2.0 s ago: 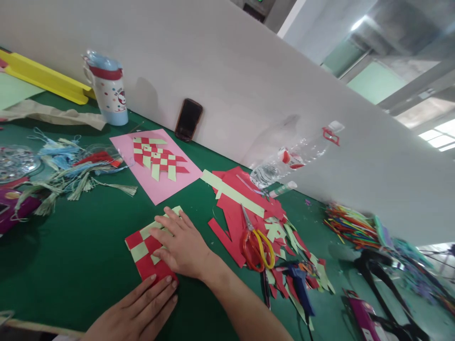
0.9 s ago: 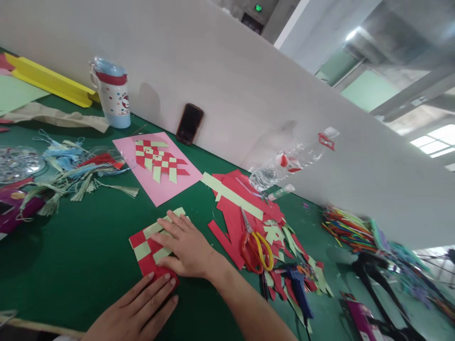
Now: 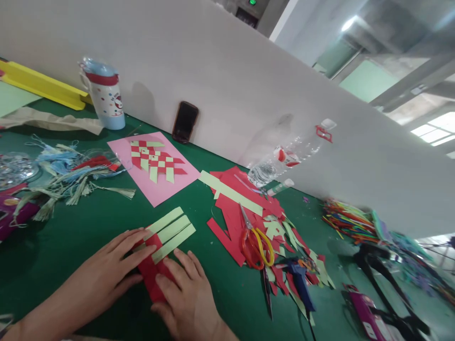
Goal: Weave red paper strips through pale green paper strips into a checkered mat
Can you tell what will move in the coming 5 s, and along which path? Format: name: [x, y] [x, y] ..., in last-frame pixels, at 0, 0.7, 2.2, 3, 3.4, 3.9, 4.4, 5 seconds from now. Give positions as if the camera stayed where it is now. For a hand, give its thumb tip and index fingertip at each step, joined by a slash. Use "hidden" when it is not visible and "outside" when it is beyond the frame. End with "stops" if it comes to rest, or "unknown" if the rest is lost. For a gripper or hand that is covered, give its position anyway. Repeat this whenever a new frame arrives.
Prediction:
red and pale green woven paper mat: [155, 254] [162, 263] [162, 257] [159, 270] [158, 271] [163, 268] stops
left hand: [134, 262]/[157, 247] [161, 284]/[176, 256] [149, 277]/[170, 259] [131, 300]/[147, 288] [133, 296]/[150, 288] [161, 308]/[180, 254] [160, 304]/[179, 253] [158, 307]/[170, 260]
right hand: [150, 307]/[154, 277] [169, 295]/[176, 264] [168, 296]/[169, 279] [168, 282]/[168, 265] [169, 284]/[169, 264] [168, 301]/[172, 278] stops

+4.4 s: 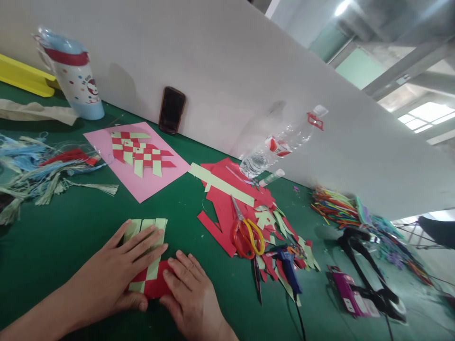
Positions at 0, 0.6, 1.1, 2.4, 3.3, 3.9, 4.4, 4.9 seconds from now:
red and pale green woven paper mat: [149, 264] [148, 264] [144, 265] [138, 260] [148, 266] [147, 263] [144, 259] [135, 289]
left hand: [148, 300]/[168, 248] [147, 303]/[159, 255] [119, 316]/[131, 302] [130, 312]/[140, 286] [128, 308]/[149, 275] [136, 326]/[156, 280] [123, 312]/[146, 274] [79, 337]/[125, 297]
right hand: [158, 296]/[161, 273] [158, 298]/[160, 274] [160, 296]/[161, 273] [139, 272]/[136, 265] [124, 243]/[117, 222] [127, 234]/[121, 214] [133, 322]/[142, 265] outside/[129, 302]

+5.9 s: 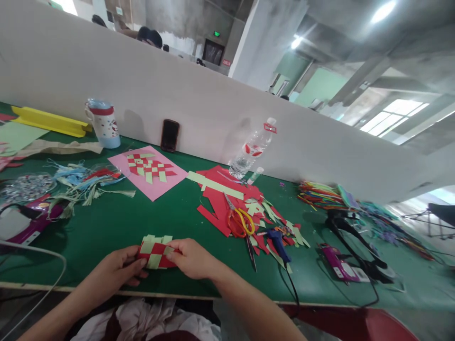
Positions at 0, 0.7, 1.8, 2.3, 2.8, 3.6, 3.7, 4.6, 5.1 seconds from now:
red and pale green woven paper mat: [156, 252] [155, 238] [153, 236] [157, 234] [157, 234] [157, 234] [157, 234] [157, 234] [160, 239]
folded red paper strip: [214, 221] [214, 221] [214, 221] [214, 221] [210, 226] [169, 238] [168, 236] [169, 207] [171, 212]
left hand: [153, 260]/[153, 261] [148, 245]/[154, 242] unknown
right hand: [168, 256]/[163, 264] [171, 243]/[154, 241] [160, 257]/[158, 240] [220, 225]/[215, 214] [206, 220]/[205, 223] [162, 231]/[162, 233] [164, 223]/[163, 225] [172, 204]/[167, 207] [172, 207]/[170, 211]

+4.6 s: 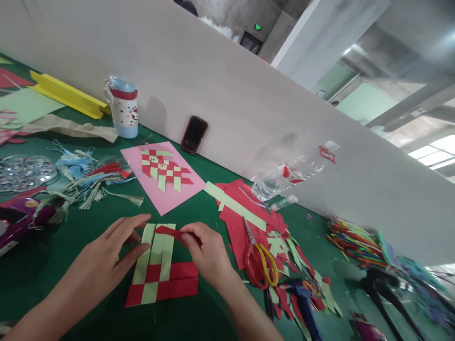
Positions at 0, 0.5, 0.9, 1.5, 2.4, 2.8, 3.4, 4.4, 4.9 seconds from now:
red and pale green woven paper mat: [158, 270] [160, 269] [161, 277] stops
folded red paper strip: [179, 235] [180, 239] [181, 255] [170, 260] [181, 249] [178, 247] [178, 249] [203, 233] [203, 233]
left hand: [142, 244]/[146, 232] [144, 297]/[158, 277] [133, 301]/[157, 283] [137, 270]/[143, 247] [142, 269]/[141, 270] [140, 269]/[138, 273] [141, 268]/[142, 266] [141, 268]/[144, 257] [140, 270]/[144, 252]
right hand: [183, 234]/[176, 237] [183, 236]/[178, 241] [178, 246]/[179, 249] [164, 245]/[168, 249] [177, 233]/[179, 240] [175, 231]/[175, 238] [172, 234]/[173, 235] unknown

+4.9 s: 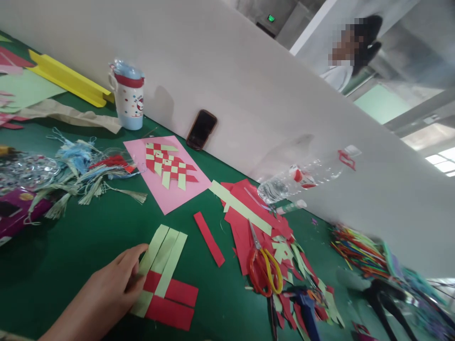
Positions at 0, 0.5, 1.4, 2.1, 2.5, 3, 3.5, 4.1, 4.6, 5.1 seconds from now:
folded red paper strip: [209, 239] [209, 239] [209, 239] [206, 233] [209, 239] [202, 242] [186, 251] [223, 230] [219, 220] [223, 230]
left hand: [141, 271]/[145, 250] [139, 273]/[148, 245] [135, 274]/[148, 245] [138, 274]/[145, 266] stops

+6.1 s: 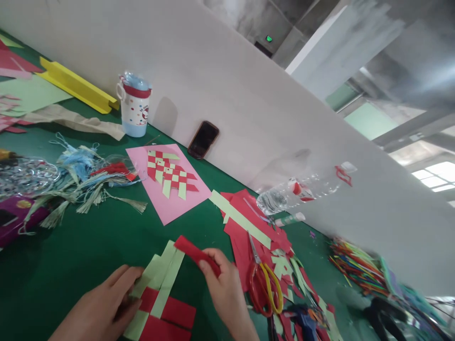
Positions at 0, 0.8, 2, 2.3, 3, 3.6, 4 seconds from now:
folded red paper strip: [197, 256] [186, 266] [188, 272] [195, 269] [196, 252] [195, 252] [202, 254]
left hand: [137, 288]/[142, 280] [136, 288]/[143, 285] [135, 287]/[144, 278] [135, 287]/[144, 257] [139, 280]/[145, 259] [141, 281]/[138, 280] [143, 280]/[138, 287]
right hand: [204, 255]/[200, 254] [191, 270]/[186, 265] [191, 275]/[188, 275] [197, 267]/[195, 267] [200, 255]/[198, 249] [198, 253]/[195, 247] [201, 252]/[200, 247]

